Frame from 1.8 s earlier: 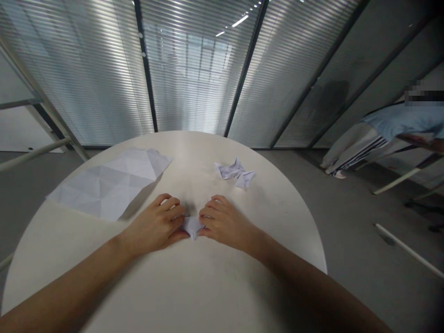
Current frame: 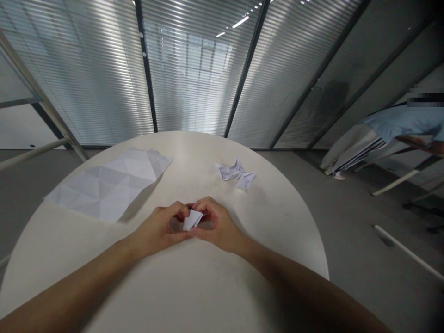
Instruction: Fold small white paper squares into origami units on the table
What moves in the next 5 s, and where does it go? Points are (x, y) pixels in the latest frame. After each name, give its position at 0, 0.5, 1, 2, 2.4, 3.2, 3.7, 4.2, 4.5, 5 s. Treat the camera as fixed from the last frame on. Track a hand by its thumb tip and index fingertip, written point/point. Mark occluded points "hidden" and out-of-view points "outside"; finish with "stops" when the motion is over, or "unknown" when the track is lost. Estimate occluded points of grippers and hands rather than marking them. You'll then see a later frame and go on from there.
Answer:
left hand: (190, 232)/(187, 220) (185, 223)/(189, 214) (184, 219)/(191, 213) (181, 230)/(180, 228) (181, 239)/(184, 232) (185, 236)/(186, 232) (182, 226)/(179, 228) (182, 224)/(176, 228) (182, 221)/(175, 223) (178, 222)/(171, 225)
right hand: (190, 234)/(196, 217) (198, 221)/(196, 213) (202, 219)/(196, 215) (195, 236)/(193, 229) (194, 237)/(196, 230) (192, 240)/(197, 230) (192, 227)/(198, 226) (195, 224)/(199, 225) (194, 219)/(198, 222) (193, 223)/(198, 222)

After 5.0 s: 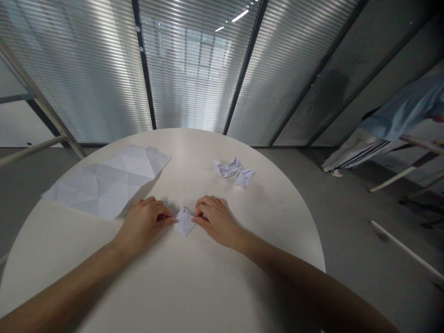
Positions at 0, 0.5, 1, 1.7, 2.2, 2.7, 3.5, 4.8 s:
small white origami paper boat: (185, 221) (185, 221) (185, 219) (185, 221) (188, 220) (189, 214) (191, 212) (192, 212)
left hand: (178, 219)/(171, 221) (177, 218)/(171, 222) (174, 224)/(179, 223) (180, 220)/(176, 223) (181, 214)/(176, 219) (180, 212)/(180, 214) (185, 216)/(181, 221) (183, 220)/(189, 218)
right hand: (193, 219)/(197, 218) (191, 214)/(198, 218) (191, 227)/(189, 227) (188, 222)/(191, 225) (190, 212)/(199, 217) (193, 212)/(194, 213) (190, 217)/(203, 222) (199, 215)/(199, 223)

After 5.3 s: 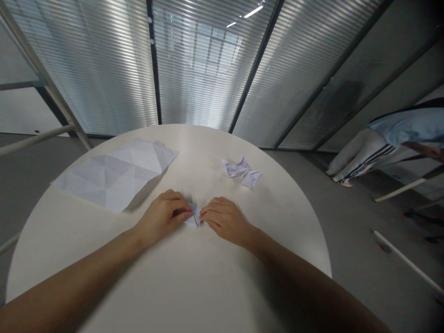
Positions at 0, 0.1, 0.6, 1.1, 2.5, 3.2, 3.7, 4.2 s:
small white origami paper boat: (194, 216) (195, 217) (196, 217) (192, 220) (192, 224) (195, 211) (198, 211) (193, 213)
left hand: (192, 213)/(191, 214) (193, 214)/(190, 214) (193, 216)/(186, 208) (185, 216)/(190, 219) (188, 227)/(185, 228) (193, 216)/(190, 218) (193, 211)/(195, 210) (193, 212)/(190, 215)
right hand: (206, 218)/(201, 222) (206, 218)/(201, 220) (199, 220)/(195, 203) (200, 218)/(202, 217) (196, 238)/(201, 229) (198, 214)/(198, 215) (201, 215)/(197, 208) (197, 212)/(198, 215)

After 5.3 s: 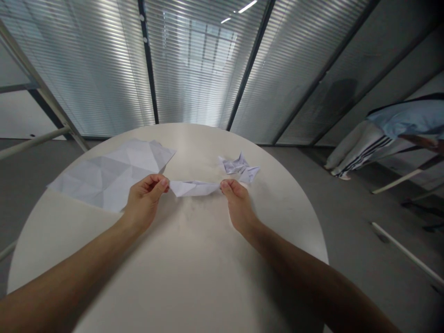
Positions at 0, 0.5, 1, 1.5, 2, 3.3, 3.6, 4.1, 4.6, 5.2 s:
small white origami paper boat: (194, 189) (194, 198) (192, 195) (208, 183) (235, 176) stops
creased white paper sheet: (112, 174) (112, 174) (112, 174) (112, 174) (112, 174) (126, 178) (174, 207) (177, 221) stops
left hand: (168, 180)/(167, 183) (175, 189)/(173, 190) (172, 187)/(170, 187) (170, 184)/(167, 185) (168, 184)/(166, 185) (161, 198)/(152, 186) (188, 248)/(194, 218) (172, 222)/(178, 191) (177, 199)/(172, 175) (174, 196)/(171, 178)
right hand: (222, 183)/(222, 188) (211, 199)/(213, 189) (213, 198)/(212, 201) (226, 185)/(224, 187) (247, 179)/(245, 181) (213, 201)/(214, 199) (197, 229)/(195, 197) (202, 253)/(192, 214) (211, 272)/(196, 240) (183, 227)/(184, 188)

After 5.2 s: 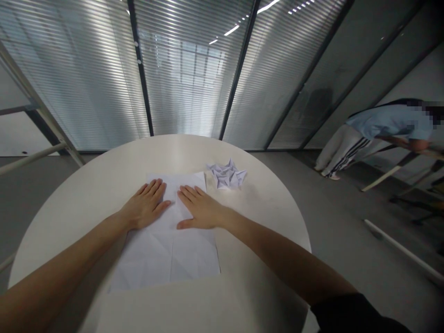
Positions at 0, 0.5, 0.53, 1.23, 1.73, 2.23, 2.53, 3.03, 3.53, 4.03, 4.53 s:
creased white paper sheet: (172, 228) (172, 229) (172, 230) (175, 231) (178, 229) (178, 201) (177, 195) (180, 200) (177, 213) stops
left hand: (169, 203)/(166, 186) (170, 207)/(170, 188) (170, 207)/(172, 190) (161, 237)/(175, 212) (150, 222)/(166, 216) (147, 222)/(155, 219) (151, 210)/(139, 214) (154, 215)/(172, 211) (170, 228)/(173, 200) (165, 219)/(162, 189) (166, 251)/(174, 208)
right hand: (178, 231)/(178, 194) (214, 304)/(194, 243) (214, 303)/(194, 243) (223, 223)/(208, 219) (215, 218)/(202, 216) (210, 204)/(208, 188) (210, 204)/(215, 179) (195, 232)/(187, 215) (176, 219)/(175, 196) (188, 244)/(184, 209) (193, 250)/(188, 217)

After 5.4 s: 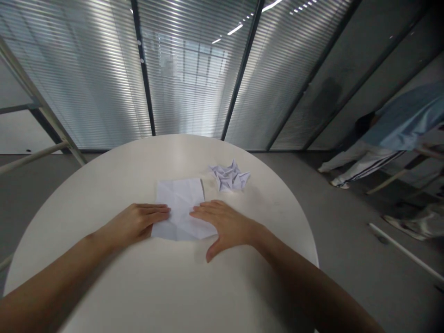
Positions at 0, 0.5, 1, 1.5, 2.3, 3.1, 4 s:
creased white paper sheet: (181, 210) (180, 197) (182, 198) (174, 199) (182, 196) (171, 194) (177, 196)
left hand: (154, 224)/(172, 217) (163, 205)/(161, 187) (165, 205)/(171, 190) unknown
right hand: (206, 259)/(192, 214) (203, 206)/(206, 181) (201, 205)/(198, 186) (177, 209)/(177, 191) (200, 211)/(197, 187) (196, 224)/(183, 205) (196, 206)/(202, 208)

